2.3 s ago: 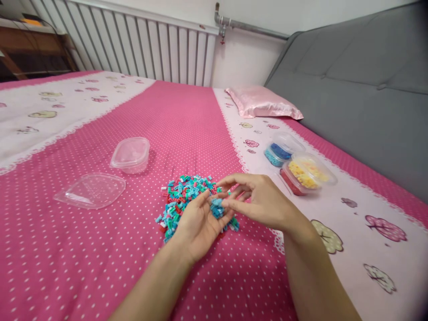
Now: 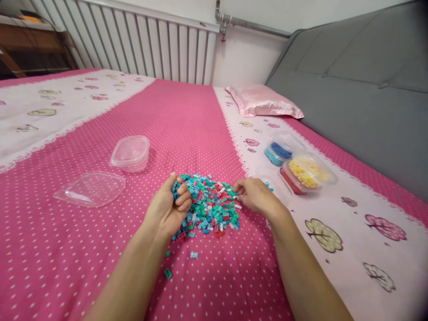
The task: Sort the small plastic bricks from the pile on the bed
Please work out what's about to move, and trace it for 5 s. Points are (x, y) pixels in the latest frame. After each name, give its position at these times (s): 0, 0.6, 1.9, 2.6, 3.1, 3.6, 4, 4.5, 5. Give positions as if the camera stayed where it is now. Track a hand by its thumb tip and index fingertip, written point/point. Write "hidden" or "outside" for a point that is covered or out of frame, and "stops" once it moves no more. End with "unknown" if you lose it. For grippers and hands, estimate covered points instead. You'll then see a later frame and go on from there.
handful of light blue bricks: (177, 190) (176, 190) (205, 202) (189, 195) (189, 195) (200, 201) (195, 197) (187, 194) (187, 194)
left hand: (177, 177)/(179, 181) (178, 178)/(179, 181) (205, 187)/(217, 188) (189, 183)/(196, 183) (189, 182)/(197, 183) (200, 185)/(211, 187) (195, 184)/(206, 185) (186, 182)/(193, 182) (187, 181)/(194, 181)
right hand: (240, 197)/(234, 193) (241, 199)/(233, 197) (222, 187)/(218, 180) (238, 196)/(229, 193) (231, 199)/(227, 197) (217, 189)/(212, 186) (219, 188)/(213, 182) (238, 194)/(231, 192) (239, 192)/(231, 189)

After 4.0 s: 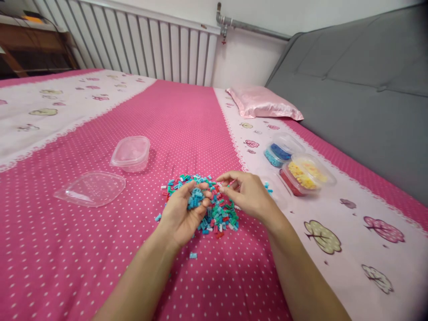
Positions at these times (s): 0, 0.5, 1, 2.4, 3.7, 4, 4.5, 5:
handful of light blue bricks: (195, 198) (187, 195) (188, 194) (188, 195) (188, 195) (189, 195) (202, 202) (205, 204)
left hand: (196, 185)/(206, 186) (187, 182)/(194, 183) (188, 182)/(194, 182) (188, 183)/(194, 182) (187, 182)/(195, 183) (188, 183)/(197, 184) (202, 187)/(213, 189) (206, 188)/(216, 188)
right hand: (219, 189)/(214, 183) (238, 196)/(231, 194) (239, 193)/(231, 191) (228, 190)/(221, 188) (221, 196)/(221, 195) (224, 194)/(220, 196) (217, 188)/(213, 185) (218, 197)/(208, 184)

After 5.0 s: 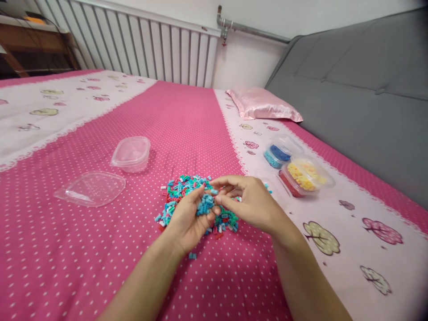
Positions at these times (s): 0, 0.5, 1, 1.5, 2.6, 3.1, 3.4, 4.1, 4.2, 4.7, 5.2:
handful of light blue bricks: (205, 204) (196, 200) (196, 199) (195, 199) (212, 211) (194, 200) stops
left hand: (207, 188)/(217, 189) (199, 187)/(207, 189) (198, 187)/(206, 190) (198, 188)/(206, 190) (212, 194)/(223, 197) (198, 189)/(202, 187) (198, 189)/(203, 188) stops
right hand: (218, 198)/(209, 185) (231, 191)/(223, 188) (231, 205)/(225, 202) (229, 190)/(226, 189) (219, 196)/(208, 196) (235, 201)/(226, 199) (232, 203)/(226, 201) (231, 196)/(223, 194) (231, 200)/(220, 198) (233, 211)/(222, 203) (228, 198)/(223, 193)

